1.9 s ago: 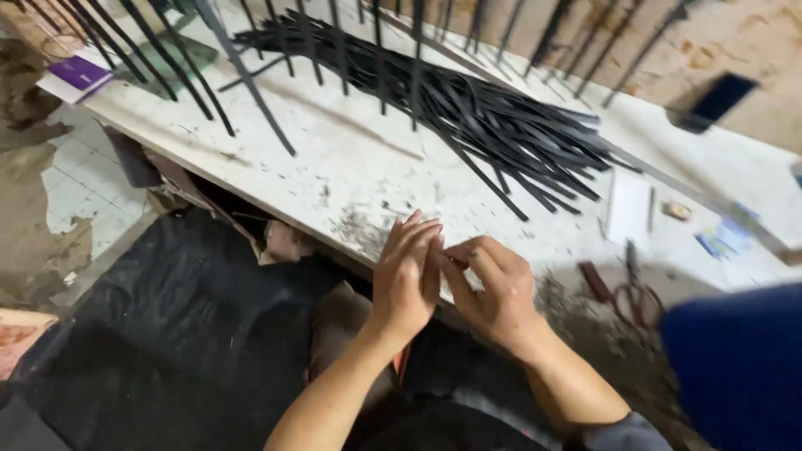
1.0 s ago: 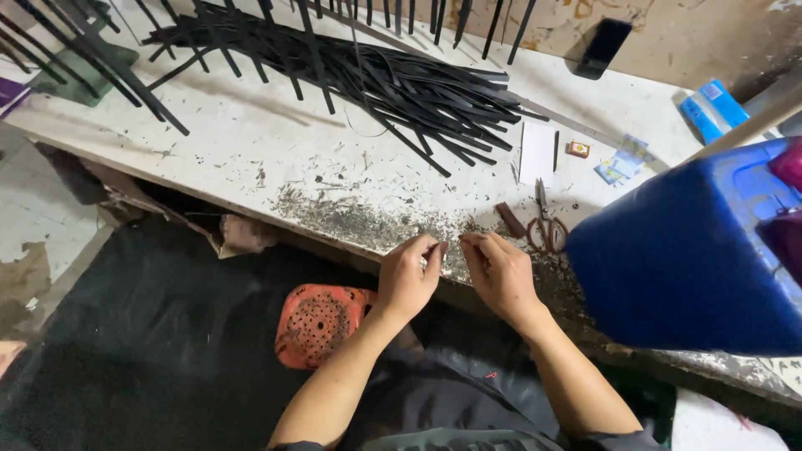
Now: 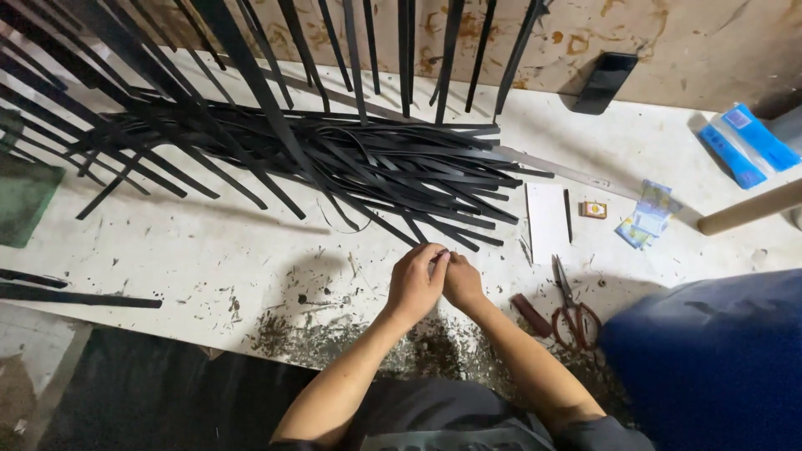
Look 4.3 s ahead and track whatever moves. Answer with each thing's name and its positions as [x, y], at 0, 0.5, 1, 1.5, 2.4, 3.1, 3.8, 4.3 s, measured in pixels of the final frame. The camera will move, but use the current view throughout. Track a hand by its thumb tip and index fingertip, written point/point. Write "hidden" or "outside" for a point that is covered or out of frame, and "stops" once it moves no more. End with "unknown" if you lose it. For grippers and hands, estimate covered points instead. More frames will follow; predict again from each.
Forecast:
long black leather strap: [407, 222] [410, 222] [457, 236] [470, 283] [653, 334] [625, 280] [753, 365] [778, 358]
left hand: [449, 256]/[447, 256] [455, 250]/[453, 247] [529, 265]/[531, 260] [621, 312]/[624, 309] [630, 314]/[631, 315] [737, 392]/[740, 381] outside/[793, 403] [781, 380]/[778, 380]
right hand: [444, 277]/[441, 265] [452, 276]/[455, 272] [552, 278]/[558, 271] [574, 316]/[584, 309] [677, 390]/[666, 379] [706, 399]/[717, 383] [760, 414]/[765, 389] outside

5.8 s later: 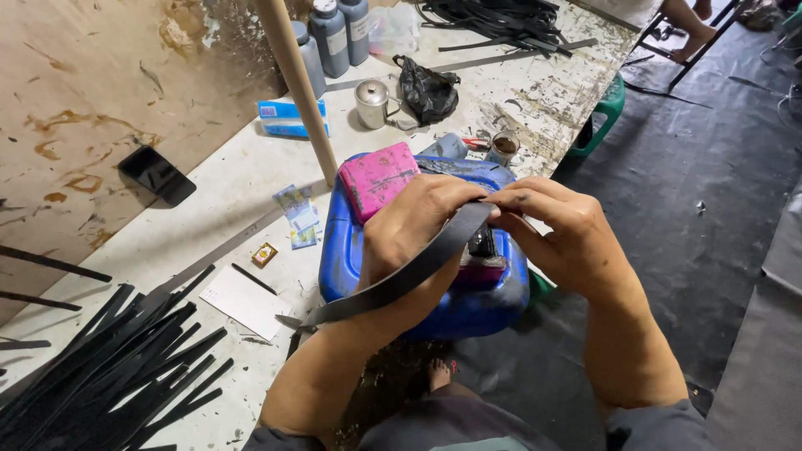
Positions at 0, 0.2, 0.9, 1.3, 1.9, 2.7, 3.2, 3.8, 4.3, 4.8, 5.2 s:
long black leather strap: [420, 269] [445, 266] [469, 259] [466, 253] [390, 208] [381, 220] [451, 224] [458, 223] [462, 224] [471, 218] [479, 223]
left hand: [469, 220]/[484, 196] [486, 211]/[501, 184] [512, 195]/[519, 168] [501, 189]/[515, 164] [426, 191]/[414, 184] [370, 237]/[379, 245] [434, 217]/[430, 219] [440, 227]/[440, 232] [444, 228]/[449, 229] [460, 226]/[465, 230] [459, 227]/[460, 232]
right hand: [493, 218]/[491, 207] [500, 212]/[498, 202] [505, 215]/[501, 223] [504, 221]/[506, 229] [486, 226]/[482, 215] [465, 221]/[466, 227] [469, 223]/[467, 227] [475, 222]/[478, 227] [483, 222]/[485, 225] [481, 219]/[492, 226] [497, 219]/[509, 224]

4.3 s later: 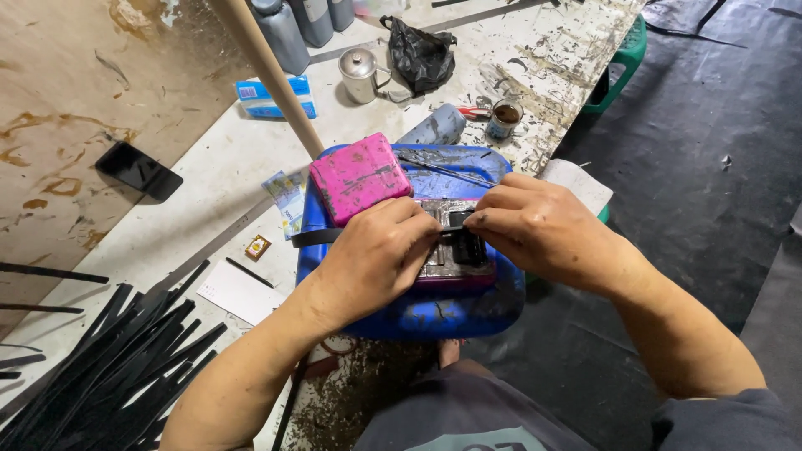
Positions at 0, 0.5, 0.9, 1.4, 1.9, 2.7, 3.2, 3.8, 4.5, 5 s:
long black leather strap: [451, 229] [461, 222] [470, 228] [471, 230] [472, 229] [476, 226] stops
left hand: [430, 236]/[436, 237] [449, 232]/[455, 236] [447, 233]/[449, 239] [444, 231]/[448, 235] [445, 230]/[447, 234] stops
right hand: [474, 226]/[477, 229] [472, 224]/[485, 231] [489, 224]/[504, 229] [498, 224]/[508, 230] [498, 225]/[506, 231] [510, 230]/[519, 232] [516, 230]/[521, 231] [491, 223]/[496, 227] [513, 225]/[523, 232] [517, 224]/[528, 230]

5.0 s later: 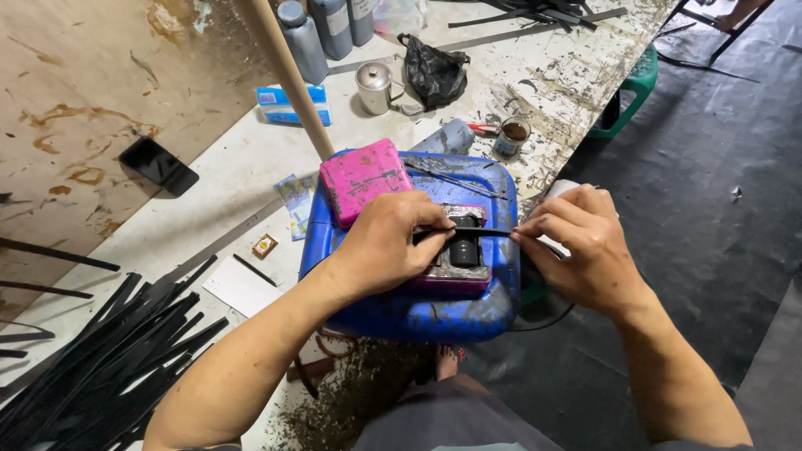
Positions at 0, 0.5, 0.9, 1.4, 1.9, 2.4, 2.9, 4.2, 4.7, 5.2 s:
right hand: [514, 233]/[524, 239] [516, 237]/[526, 243] [512, 232]/[525, 240] [514, 236]/[528, 243] [510, 232]/[519, 239] [498, 233]/[504, 236] [484, 232]/[491, 235] [504, 238]/[508, 242] [484, 235]/[491, 235] [471, 226]/[478, 233]

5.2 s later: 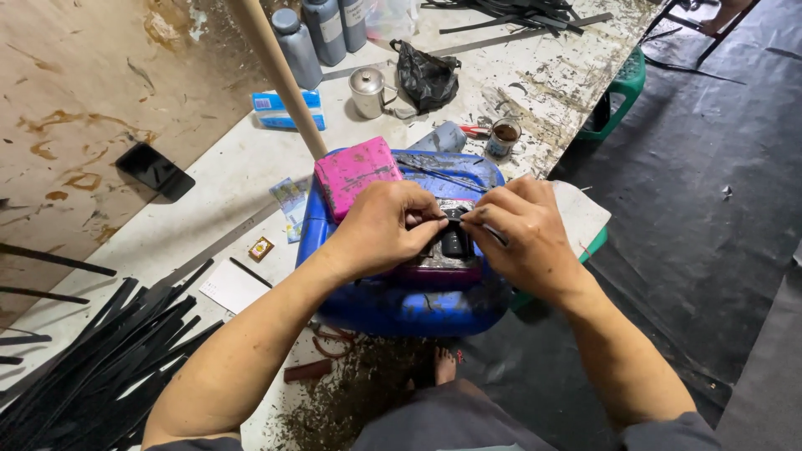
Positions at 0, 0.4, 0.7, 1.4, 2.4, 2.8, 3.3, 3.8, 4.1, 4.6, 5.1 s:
long black leather strap: [456, 219] [459, 222] [476, 224] [505, 223] [528, 219] [528, 223] [530, 232] [526, 261] [526, 292] [531, 337] [501, 435]
left hand: [439, 226]/[443, 221] [439, 227]/[443, 224] [437, 227]/[440, 225] [467, 215]/[465, 225] [488, 216]/[489, 217] [487, 219]/[487, 217] [489, 223]/[487, 217] [504, 293]/[496, 287] [521, 293]/[519, 313] [527, 341]/[533, 358] outside
right hand: [464, 220]/[471, 226] [470, 221]/[477, 230] [502, 226]/[510, 232] [540, 224]/[551, 234] [553, 226]/[579, 243] [549, 230]/[577, 252] [555, 244]/[580, 271] [548, 297]/[558, 299] [547, 309]/[553, 317] [573, 402]/[548, 395] [534, 411]/[520, 438]

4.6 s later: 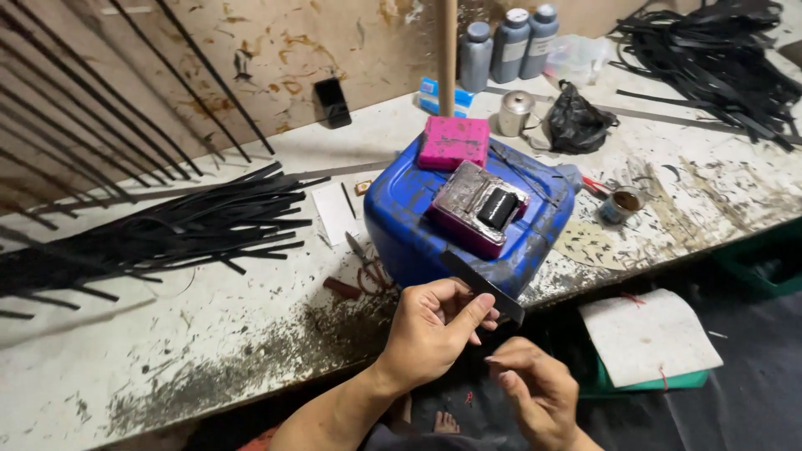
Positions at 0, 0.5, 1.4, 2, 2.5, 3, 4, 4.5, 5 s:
long black leather strap: [499, 298] [432, 357] outside outside outside outside outside outside outside
left hand: [493, 297]/[491, 316] [397, 361]/[402, 370] outside outside outside outside outside outside outside
right hand: [505, 375]/[491, 365] [470, 364]/[449, 383] outside outside outside outside outside outside outside

